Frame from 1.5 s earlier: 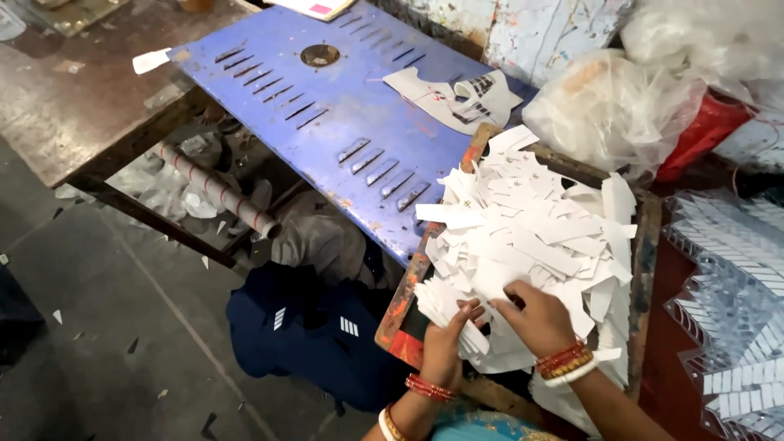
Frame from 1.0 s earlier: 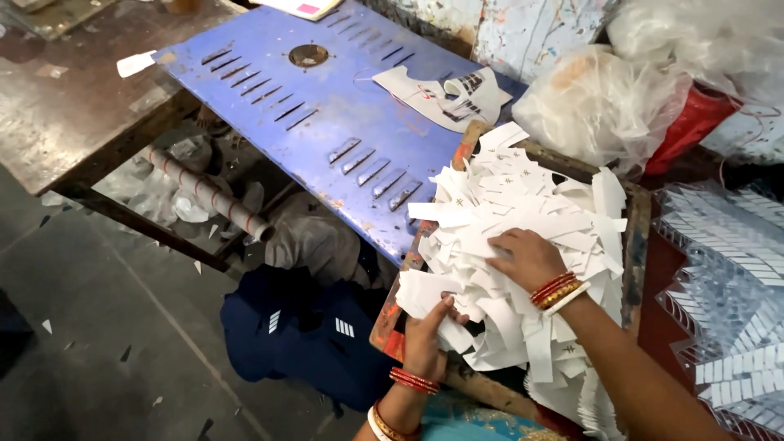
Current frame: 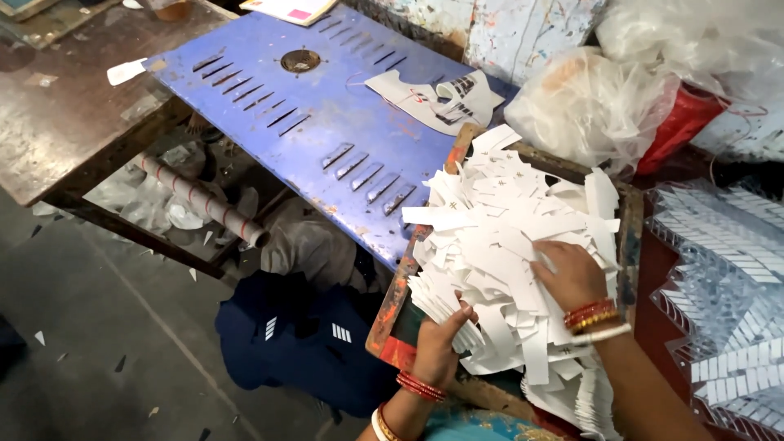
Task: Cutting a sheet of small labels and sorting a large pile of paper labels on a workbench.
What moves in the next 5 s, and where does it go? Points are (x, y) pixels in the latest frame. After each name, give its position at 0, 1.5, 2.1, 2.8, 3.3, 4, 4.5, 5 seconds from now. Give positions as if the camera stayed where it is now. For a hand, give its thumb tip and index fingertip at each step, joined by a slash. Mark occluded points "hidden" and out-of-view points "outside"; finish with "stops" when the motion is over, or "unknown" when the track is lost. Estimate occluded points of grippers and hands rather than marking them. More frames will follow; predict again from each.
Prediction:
stack of white paper labels: (440, 304) (444, 294) (434, 298) (429, 301) (428, 292) (452, 290) (434, 290) (434, 289)
white paper label: hidden hidden hidden hidden hidden hidden (546, 224) (496, 255)
right hand: (533, 260)/(535, 246) (487, 302)/(484, 284) (509, 257)/(507, 244) (527, 288)/(524, 272) (523, 290)/(525, 277) (487, 282)/(480, 287) (566, 242)/(555, 212) (524, 258)/(514, 238)

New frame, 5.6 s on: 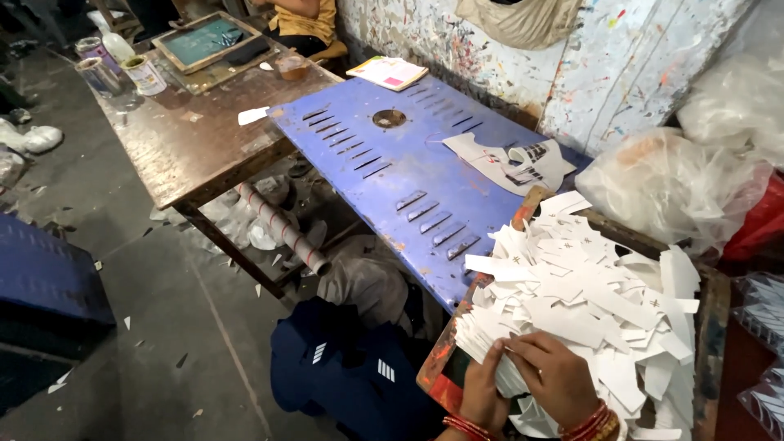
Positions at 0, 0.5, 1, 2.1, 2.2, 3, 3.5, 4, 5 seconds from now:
stack of white paper labels: (485, 339) (477, 339) (469, 340) (480, 339) (488, 338) (472, 342) (479, 348) (477, 343) (488, 337)
white paper label: hidden hidden hidden (573, 322) (548, 346) hidden hidden hidden hidden
white paper label: hidden hidden hidden hidden hidden (551, 319) (537, 333) hidden hidden
right hand: (520, 347)/(516, 336) (538, 315)/(547, 294) (574, 301)/(567, 289) (577, 309)/(577, 308) (546, 323)/(542, 322) (564, 313)/(560, 303) (546, 345)/(550, 341) (587, 282)/(599, 271) (585, 351)/(591, 328)

